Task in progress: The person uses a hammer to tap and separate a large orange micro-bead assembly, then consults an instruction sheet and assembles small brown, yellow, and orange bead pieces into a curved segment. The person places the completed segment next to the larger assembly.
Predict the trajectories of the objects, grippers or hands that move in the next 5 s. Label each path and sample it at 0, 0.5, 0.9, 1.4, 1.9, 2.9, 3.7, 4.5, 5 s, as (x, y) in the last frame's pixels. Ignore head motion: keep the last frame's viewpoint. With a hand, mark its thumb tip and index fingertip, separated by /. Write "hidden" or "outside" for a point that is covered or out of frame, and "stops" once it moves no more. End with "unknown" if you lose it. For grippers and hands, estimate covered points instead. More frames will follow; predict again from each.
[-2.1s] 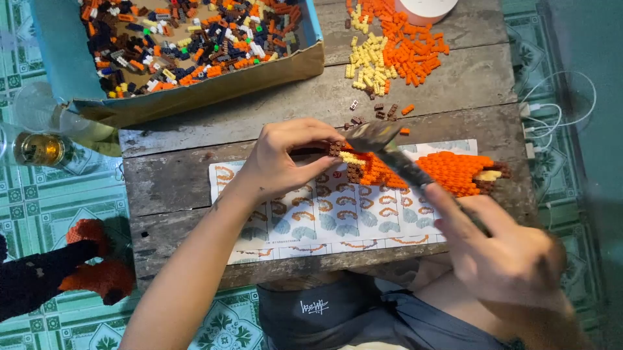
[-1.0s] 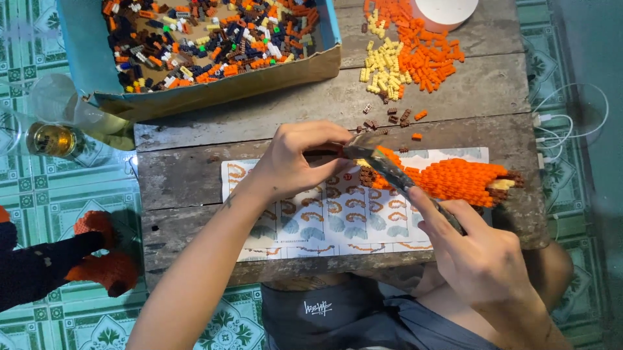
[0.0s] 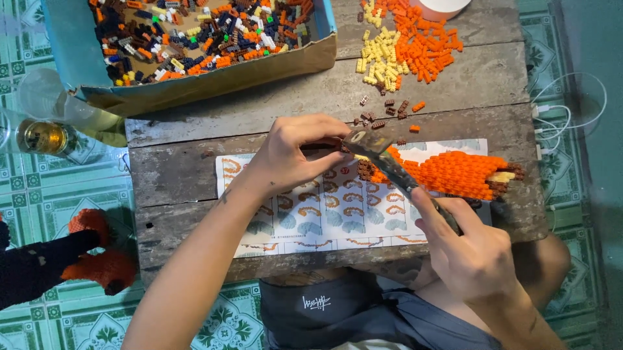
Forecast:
hammer: (393, 172) (407, 172) (413, 176) (427, 179) (430, 187) (482, 227) (418, 229) (421, 252) (413, 257)
large orange micro-block assembly: (422, 173) (429, 174) (429, 175) (431, 174) (436, 172) (416, 192) (419, 192) (415, 194) (413, 196)
left hand: (340, 158)/(353, 136) (342, 160)/(355, 140) (340, 161)/(355, 141) (341, 162)/(354, 143) (343, 163)/(354, 144) (338, 212)/(356, 181) stops
right hand: (426, 220)/(417, 187) (436, 222)/(430, 188) (446, 228)/(439, 193) (455, 236)/(453, 203) (456, 245)/(453, 211) (480, 274)/(503, 244) (465, 293)/(440, 250) (453, 301)/(445, 279) (444, 297)/(432, 279)

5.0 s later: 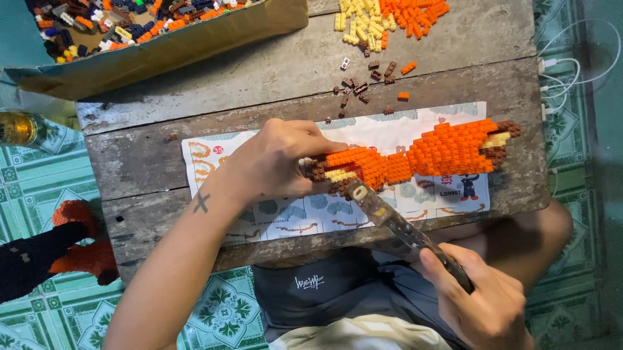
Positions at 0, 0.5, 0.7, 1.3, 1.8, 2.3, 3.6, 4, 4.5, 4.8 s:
hammer: (404, 228) (398, 225) (402, 223) (377, 212) (534, 148) (533, 154) (361, 202) (357, 199) (579, 138) (526, 150)
left hand: (326, 187)/(343, 150) (329, 185)/(345, 152) (328, 184)/(345, 149) (325, 179)/(344, 150) (331, 163)/(347, 125) (326, 157)/(344, 125) (332, 170)/(348, 141) (336, 168)/(350, 141) (341, 170)/(350, 139) (335, 171)/(349, 143)
right hand: (435, 267)/(423, 252) (429, 265)/(419, 247) (431, 259)/(424, 248) (415, 252)/(400, 229) (534, 200)/(554, 160) (520, 201)/(525, 160) (413, 237)/(399, 207) (413, 231)/(396, 201) (564, 201)/(601, 156) (528, 198)/(536, 156)

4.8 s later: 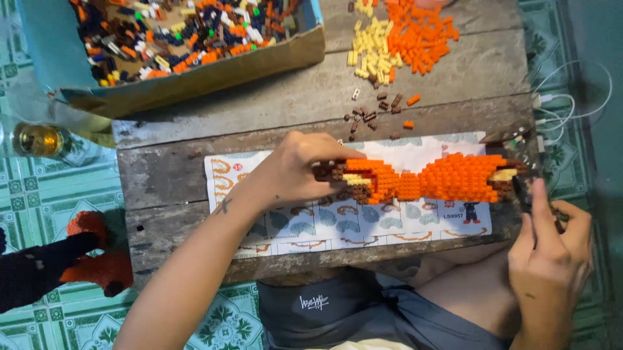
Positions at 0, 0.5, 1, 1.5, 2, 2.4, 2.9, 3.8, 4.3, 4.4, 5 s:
hammer: (526, 175) (515, 189) stops
large orange micro-block assembly: (417, 183) (420, 188) (422, 194) (436, 199) (437, 200) (435, 200) (431, 203) (435, 188) stops
left hand: (346, 186)/(361, 160) (342, 177)/(363, 146) (354, 186)/(367, 155) (373, 208)/(386, 180) (378, 212)/(389, 188) (378, 208)/(386, 185) (383, 215)/(387, 181) (400, 266)/(410, 186) (392, 262)/(418, 203) (397, 260)/(420, 204) (384, 228)/(396, 195)
right hand: (529, 224)/(536, 183) (471, 217)/(544, 164) (450, 205)/(512, 137) (457, 198)/(518, 138) (445, 199)/(518, 137) (440, 200)/(517, 136) (449, 221)/(518, 178) (435, 205)/(446, 192) (431, 216)/(440, 202) (425, 221)/(442, 202) (398, 222)/(416, 197)

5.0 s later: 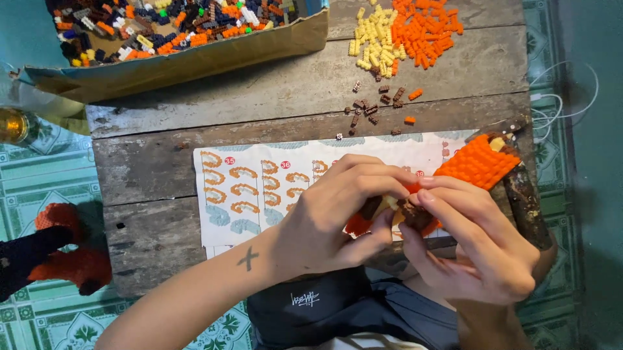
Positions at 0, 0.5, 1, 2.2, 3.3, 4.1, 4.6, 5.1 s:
hammer: (523, 190) (523, 190) (535, 171) (512, 337) (589, 324) (613, 304) (603, 308) (603, 319)
large orange micro-block assembly: (443, 190) (438, 197) (447, 197) (465, 231) (496, 235) (478, 224) (473, 221) (471, 225)
left hand: (390, 229)/(405, 194) (385, 207)/(396, 184) (381, 199)/(402, 178) (414, 287)/(414, 252) (495, 332)/(450, 206) (487, 331)/(478, 235) (474, 322)/(483, 236) (468, 327)/(478, 246)
right hand: (402, 221)/(423, 197) (550, 178)/(571, 145) (504, 184)/(522, 159) (466, 339)/(453, 329) (521, 318)/(519, 293) (544, 276)/(489, 272) (538, 277)/(485, 278) (541, 296)/(487, 282)

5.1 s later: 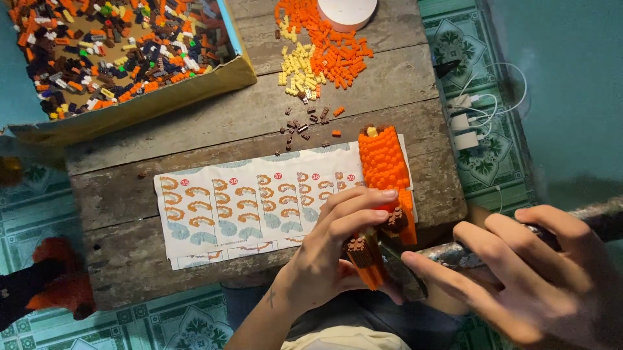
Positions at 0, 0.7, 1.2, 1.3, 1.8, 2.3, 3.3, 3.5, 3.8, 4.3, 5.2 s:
hammer: (458, 255) (456, 257) (453, 255) (453, 255) (451, 254) (465, 258) (457, 155) (467, 155) stops
large orange micro-block assembly: (386, 202) (387, 203) (385, 203) (385, 203) (384, 203) (382, 204) (364, 203) (357, 204) (347, 207) (322, 191) (199, 151)
left hand: (399, 293)/(382, 216) (398, 291)/(385, 219) (398, 293)/(381, 220) (396, 296)/(381, 218) (394, 295)/(378, 218) (389, 284)/(374, 216) (346, 253)/(325, 219) (331, 253)/(318, 222) (301, 242)/(294, 222) (271, 236)/(261, 177) (163, 183)/(136, 138)
right hand: (464, 261)/(410, 251) (462, 266)/(410, 257) (435, 266)/(405, 254) (434, 266)/(404, 255) (427, 267)/(400, 247) (450, 264)/(423, 262) (441, 165)/(431, 131) (412, 189)/(412, 147) (389, 196)/(407, 155) (370, 194)/(389, 145) (366, 171)/(353, 146)

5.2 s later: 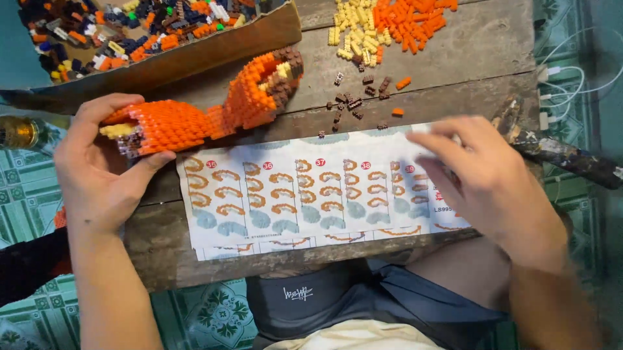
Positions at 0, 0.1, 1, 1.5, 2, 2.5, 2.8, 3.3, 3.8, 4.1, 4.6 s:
hammer: (555, 150) (555, 150) (537, 141) (537, 117) (541, 124) stops
large orange micro-block assembly: (216, 120) (221, 115) (222, 103) stops
printed instruction sheet: (331, 192) (331, 192) (331, 183) (341, 189) (351, 190) stops
small brown block: (383, 126) (383, 126) (383, 126) (383, 126) (377, 128) (424, 137) (454, 191) hidden hidden hidden hidden
left hand: (174, 157)/(136, 101) (183, 151)/(146, 97) (312, 223)/(319, 190) (318, 226)/(328, 194) (325, 204)/(332, 186) (360, 162)/(352, 128) (355, 144)/(356, 147) (521, 150)/(578, 104) (325, 149)/(335, 134) (312, 175)/(323, 166) (321, 179)/(323, 174)
right hand: (424, 166)/(414, 135) (437, 189)/(432, 161) (501, 161)/(491, 133) (491, 136)/(482, 105) (383, 140)/(382, 123) (431, 156)/(430, 130) (457, 208)/(460, 188) (445, 216)/(457, 205) (363, 148)/(349, 131) (342, 128)/(332, 122) (420, 209)/(425, 187)

